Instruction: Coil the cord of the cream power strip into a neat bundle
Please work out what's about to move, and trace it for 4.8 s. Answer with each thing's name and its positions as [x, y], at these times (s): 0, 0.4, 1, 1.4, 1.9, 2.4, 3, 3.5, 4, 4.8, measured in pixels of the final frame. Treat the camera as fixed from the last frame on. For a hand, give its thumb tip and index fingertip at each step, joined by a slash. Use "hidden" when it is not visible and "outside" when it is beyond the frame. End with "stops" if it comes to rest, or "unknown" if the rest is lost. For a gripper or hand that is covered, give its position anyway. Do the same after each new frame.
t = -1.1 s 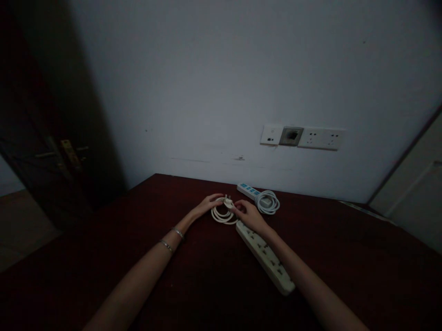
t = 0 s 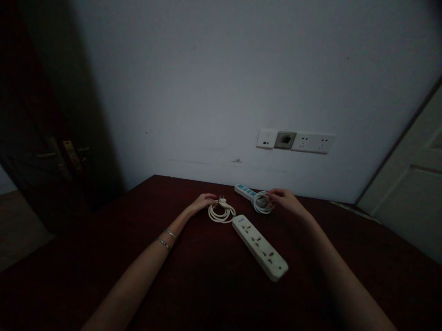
left hand: [218, 202]/[218, 198] [208, 197]/[212, 197] [208, 202]/[212, 202] [206, 201]/[211, 200] [207, 199]/[210, 199] [215, 207]/[219, 202] [219, 202]/[224, 190] [217, 200]/[224, 188] [218, 201]/[224, 189] [216, 204]/[223, 192]
right hand: [267, 195]/[266, 197] [289, 197]/[287, 199] [284, 213]/[284, 213] [289, 201]/[283, 205] [269, 202]/[271, 195] [233, 208]/[232, 200] [236, 210]/[235, 210] [242, 201]/[244, 201] [247, 196]/[250, 196] [285, 177]/[289, 180]

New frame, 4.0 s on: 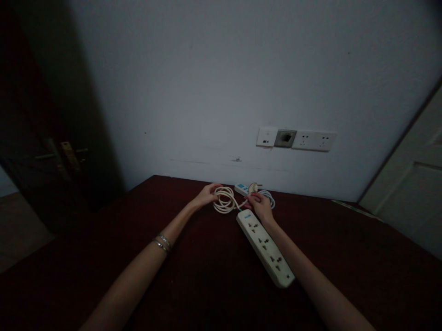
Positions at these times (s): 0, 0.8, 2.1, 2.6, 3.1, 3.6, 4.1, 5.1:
cream power strip with cord: [263, 246] [260, 251] [257, 257] stops
left hand: [218, 200]/[223, 188] [215, 204]/[222, 192] [211, 213]/[220, 211] [200, 220]/[216, 208] [205, 212]/[208, 213] [198, 217]/[205, 215] [204, 204]/[206, 204] [252, 198]/[255, 207]
right hand: [246, 195]/[250, 195] [286, 176]/[290, 179] outside [401, 175]/[407, 173] [366, 166]/[370, 165] [345, 163]/[349, 162] [338, 162]/[342, 161] [313, 172]/[320, 164]

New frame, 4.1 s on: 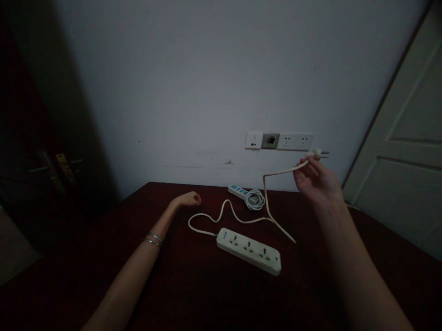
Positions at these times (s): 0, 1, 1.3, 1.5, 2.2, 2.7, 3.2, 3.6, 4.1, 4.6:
left hand: [200, 206]/[201, 205] [240, 194]/[244, 203] [263, 223]/[264, 236] [271, 235]/[271, 249] [247, 205]/[257, 197] [241, 226]/[244, 232] [231, 202]/[232, 205] [221, 210]/[226, 215] [224, 218]/[225, 224] [221, 190]/[220, 198]
right hand: [308, 160]/[310, 158] [289, 169]/[293, 162] [289, 170]/[294, 164] [282, 169]/[286, 164] unknown

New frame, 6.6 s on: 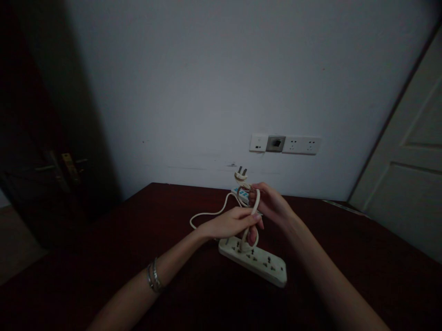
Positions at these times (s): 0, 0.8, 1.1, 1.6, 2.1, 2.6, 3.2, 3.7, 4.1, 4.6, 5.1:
left hand: [258, 214]/[259, 227] [242, 197]/[246, 194] [233, 188]/[235, 188] [223, 188]/[231, 174] [242, 213]/[246, 208] [244, 210]/[250, 200] [240, 197]/[243, 195] [232, 186]/[238, 183] [231, 188]/[237, 201] [239, 205]/[242, 204] [233, 205]/[236, 188]
right hand: [252, 186]/[254, 192] [247, 195]/[242, 199] [249, 205]/[246, 209] [258, 181]/[252, 187] [257, 191]/[247, 185] [253, 198]/[248, 199] [242, 214]/[243, 217] [237, 213]/[243, 220] [241, 204]/[237, 200] [251, 197]/[244, 189] [254, 202]/[251, 200]

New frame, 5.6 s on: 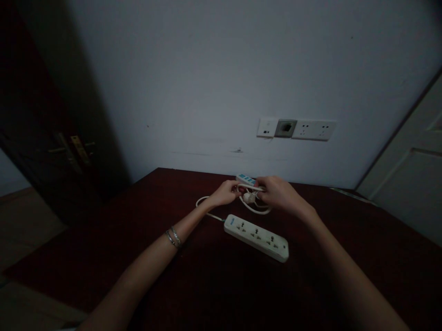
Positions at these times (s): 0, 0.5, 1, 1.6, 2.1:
left hand: [241, 193]/[247, 192] [246, 197]/[253, 188] [245, 191]/[251, 185] [246, 187]/[249, 180] [243, 174]/[250, 181]
right hand: [263, 193]/[257, 192] [262, 195]/[259, 194] [265, 187]/[264, 186] [256, 178]/[260, 177] [246, 179]/[248, 176]

